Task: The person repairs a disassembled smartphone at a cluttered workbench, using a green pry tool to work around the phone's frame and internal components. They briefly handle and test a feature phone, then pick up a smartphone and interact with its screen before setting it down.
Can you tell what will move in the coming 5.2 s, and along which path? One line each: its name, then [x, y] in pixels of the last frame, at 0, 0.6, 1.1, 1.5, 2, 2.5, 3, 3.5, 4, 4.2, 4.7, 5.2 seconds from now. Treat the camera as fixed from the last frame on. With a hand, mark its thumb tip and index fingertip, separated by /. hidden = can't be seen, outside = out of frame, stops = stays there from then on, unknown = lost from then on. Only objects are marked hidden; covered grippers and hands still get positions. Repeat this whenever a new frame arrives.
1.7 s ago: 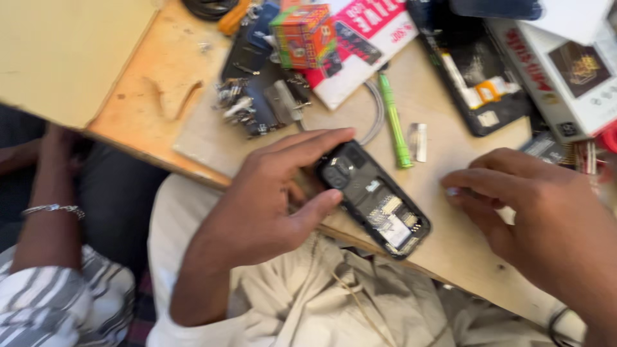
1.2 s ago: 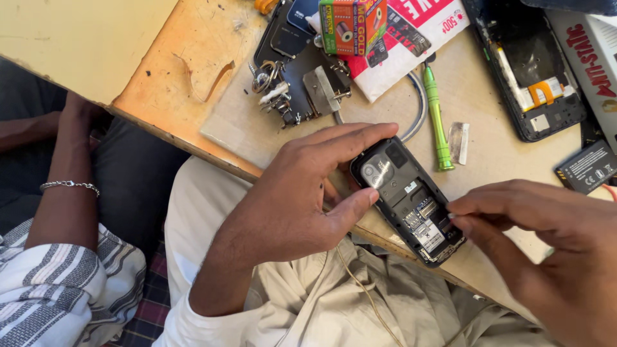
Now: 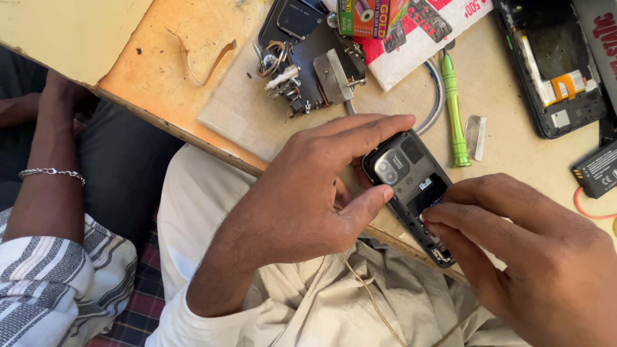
gold and black keypad phone: [415, 196] [418, 197] [420, 196] [419, 196] [420, 195] [419, 197] [422, 196] [423, 195] [420, 189] [417, 188] [511, 200] [505, 215]
black phone battery: [598, 171] [598, 171] [598, 171] [598, 171] [598, 171] [592, 162] [558, 169] [481, 214] [442, 206] [431, 204] hidden hidden
left hand: [388, 193]/[416, 109] [385, 195]/[415, 112] [388, 193]/[415, 113] [385, 193]/[413, 113] [380, 193]/[411, 116] [376, 196]/[403, 117] [385, 189]/[410, 113] [387, 188]/[411, 113] [387, 189]/[409, 115] [387, 188]/[409, 116] [474, 250]/[514, 144] [473, 252]/[498, 164]
right hand: [441, 232]/[437, 211] [453, 241]/[457, 218] [445, 233]/[450, 208] [495, 255]/[435, 219] [488, 273]/[418, 220] [570, 190]/outside [592, 199]/[585, 177] [523, 221]/[516, 183] [439, 251]/[422, 193] [430, 256]/[438, 207] [493, 246]/[497, 197] [501, 244]/[507, 204]

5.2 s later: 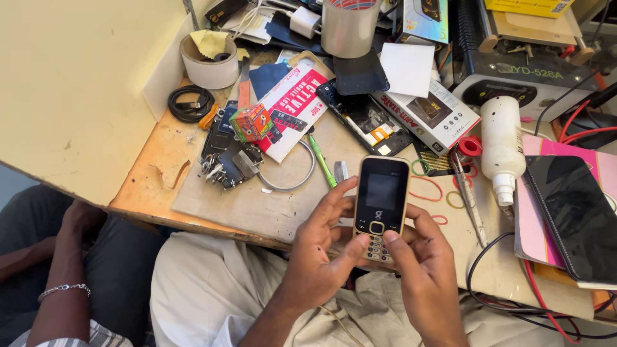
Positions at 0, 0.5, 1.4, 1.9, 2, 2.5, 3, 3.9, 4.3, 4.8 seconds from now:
gold and black keypad phone: [380, 212] [355, 210] [380, 142] [377, 151] [374, 158] [379, 168] [374, 175] [319, 196] [311, 195] [318, 204]
black phone battery: hidden hidden hidden hidden hidden hidden hidden [324, 208] [316, 207] [318, 219]
dark blue smartphone back panel: [361, 73] [361, 73] [361, 73] [361, 73] [361, 73] [361, 73] [361, 73] [388, 28] [345, 79] [279, 68]
clear packing tape roll: [349, 25] [349, 25] [349, 25] [349, 25] [349, 25] [349, 25] [349, 25] [352, 8] [346, 21] [346, 21]
left hand: [364, 240]/[356, 182] [372, 242]/[353, 189] [364, 193]/[340, 156] [358, 198]/[343, 160] [358, 201]/[345, 161] [356, 203]/[349, 166] [354, 194]/[355, 170] [299, 183]/[318, 169] [291, 181]/[312, 167] [310, 199]/[317, 169]
right hand: [392, 234]/[388, 207] [384, 239]/[381, 207] [399, 160]/[388, 141] [395, 168]/[380, 153] [394, 173]/[381, 156] [394, 187]/[384, 164] [391, 191]/[382, 169] [402, 43]/[403, 30] [387, 106]/[379, 86] [373, 163]/[359, 137]

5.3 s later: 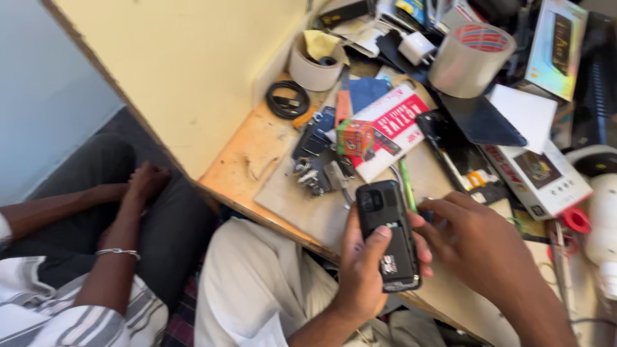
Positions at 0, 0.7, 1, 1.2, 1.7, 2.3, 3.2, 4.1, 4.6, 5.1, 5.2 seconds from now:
gold and black keypad phone: [388, 236] [384, 237] [383, 240] [377, 238] [378, 238] [382, 238] [382, 233] [405, 217] [418, 223] [441, 245] [461, 255]
gold phone back cover: [413, 85] [413, 85] [413, 85] [413, 85] [413, 85] [413, 85] [413, 85] [420, 194] [412, 209] [436, 238] [451, 247]
small orange and green box: [355, 139] [355, 139] [355, 139] [358, 137] [395, 102] [261, 116] stops
red and white ACTIVE LCD packet: [388, 130] [388, 130] [388, 130] [388, 130] [388, 130] [388, 130] [383, 131] [450, 186] stops
left hand: [386, 228]/[389, 201] [387, 237]/[388, 199] [387, 241]/[387, 199] [381, 238]/[383, 202] [388, 242]/[387, 202] [393, 245]/[390, 201] [391, 234]/[390, 199] [376, 202]/[410, 183] [380, 210]/[423, 184] [440, 233]/[452, 203] [463, 259]/[470, 219]
right hand: [417, 228]/[421, 208] [421, 220]/[426, 205] [387, 176]/[399, 134] [353, 152]/[352, 116] [397, 100]/[404, 86] [457, 128]/[450, 106] [418, 91]/[422, 85] [419, 207]/[438, 194] [403, 236]/[424, 196] [466, 215]/[476, 191] [458, 184]/[455, 216]

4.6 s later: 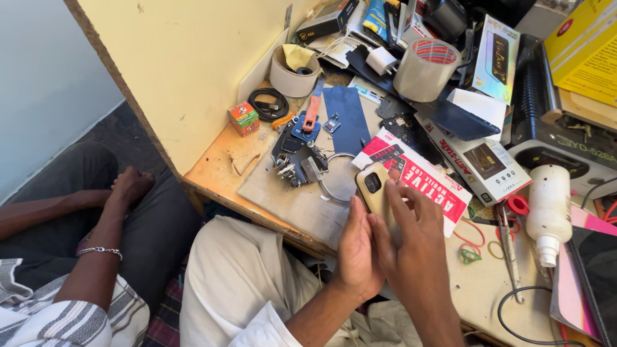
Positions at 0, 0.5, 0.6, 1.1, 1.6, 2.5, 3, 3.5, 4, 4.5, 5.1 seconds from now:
gold and black keypad phone: [381, 202] [399, 220] [416, 225] [447, 236] [407, 190] [376, 103] stops
gold phone back cover: [380, 198] [400, 220] [413, 227] [401, 203] [391, 183] hidden hidden hidden hidden hidden hidden
red and white ACTIVE LCD packet: [416, 180] [416, 180] [416, 180] [416, 180] [416, 180] [430, 179] [411, 182] [372, 165] [359, 161] [361, 163] [365, 126]
opened black smartphone: [409, 137] [409, 137] [409, 137] [409, 137] [409, 137] [409, 137] [409, 137] [421, 155] [422, 125] [458, 210] [401, 235]
left hand: [351, 199]/[389, 176] [404, 217]/[414, 192] [424, 238]/[429, 204] [429, 281]/[432, 270] [372, 210]/[365, 183] [435, 197]/[425, 162] [437, 244]/[431, 236] [367, 200]/[374, 192] [350, 216]/[364, 174] [348, 200]/[367, 179] [373, 216]/[378, 175]
right hand: [374, 223]/[389, 186] [423, 197]/[429, 176] [414, 171]/[414, 200] [401, 191]/[432, 232] [438, 210]/[440, 178] [489, 39]/[495, 27] [507, 42]/[517, 43] [424, 190]/[437, 167] [447, 174]/[454, 164] [491, 256]/[500, 238] [388, 267]/[418, 241]

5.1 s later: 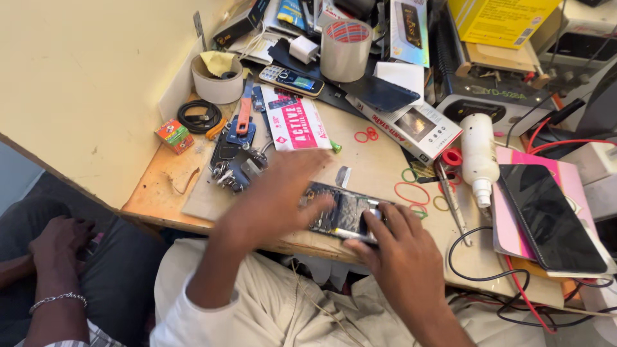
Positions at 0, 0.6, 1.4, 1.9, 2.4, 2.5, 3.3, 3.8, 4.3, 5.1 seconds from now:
opened black smartphone: [345, 212] [339, 210] [344, 196] [337, 194] [342, 194] [341, 195] [345, 198] [345, 198] [348, 198] [352, 202]
green screwdriver: [335, 147] [350, 134] [345, 144] [323, 144] [317, 151] [308, 146] [327, 156] [320, 152] [327, 152] [348, 160]
left hand: [325, 201]/[321, 160] [320, 218]/[307, 154] [347, 242]/[323, 150] [343, 240]/[321, 151] [341, 239]/[319, 151] [341, 239]/[319, 151] [342, 237]/[317, 152] [343, 239]/[320, 154] [343, 241]/[320, 155] [344, 229]/[326, 163]
right hand: [349, 245]/[370, 213] [362, 141]/[368, 135] [383, 171]/[392, 129] [361, 168]/[374, 139] [347, 165]/[367, 164] [343, 168]/[354, 156] [364, 168]/[397, 161] [360, 163]/[351, 149] [367, 171]/[357, 152] [385, 173]/[381, 157]

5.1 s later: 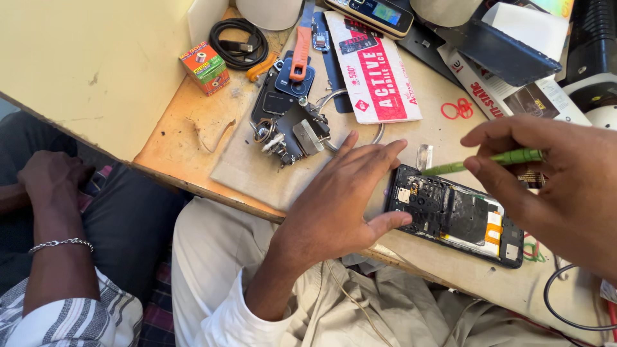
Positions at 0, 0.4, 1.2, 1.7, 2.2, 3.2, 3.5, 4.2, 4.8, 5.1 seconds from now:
opened black smartphone: [456, 216] [454, 215] [440, 217] [450, 215] [451, 215] [453, 216] [455, 216] [453, 214] [443, 186] [443, 188]
green screwdriver: [480, 162] [474, 171] [417, 199] [433, 190] [439, 191] [479, 194] [528, 183] [462, 151] [428, 142] [430, 143]
left hand: [407, 227]/[403, 140] [399, 241]/[407, 138] [398, 240]/[403, 136] [401, 239]/[404, 137] [397, 239]/[403, 142] [399, 212]/[405, 185] [392, 191]/[392, 179] [387, 194]/[384, 166] [388, 196]/[389, 142] [390, 199]/[392, 144]
right hand: [478, 168]/[476, 145] [458, 170]/[465, 150] [431, 191]/[491, 221] [439, 206]/[420, 177] [446, 192]/[439, 165] [479, 205]/[475, 188] [506, 181]/[509, 163] [443, 148]/[450, 134] [424, 144]/[446, 140] [432, 136]/[427, 127]

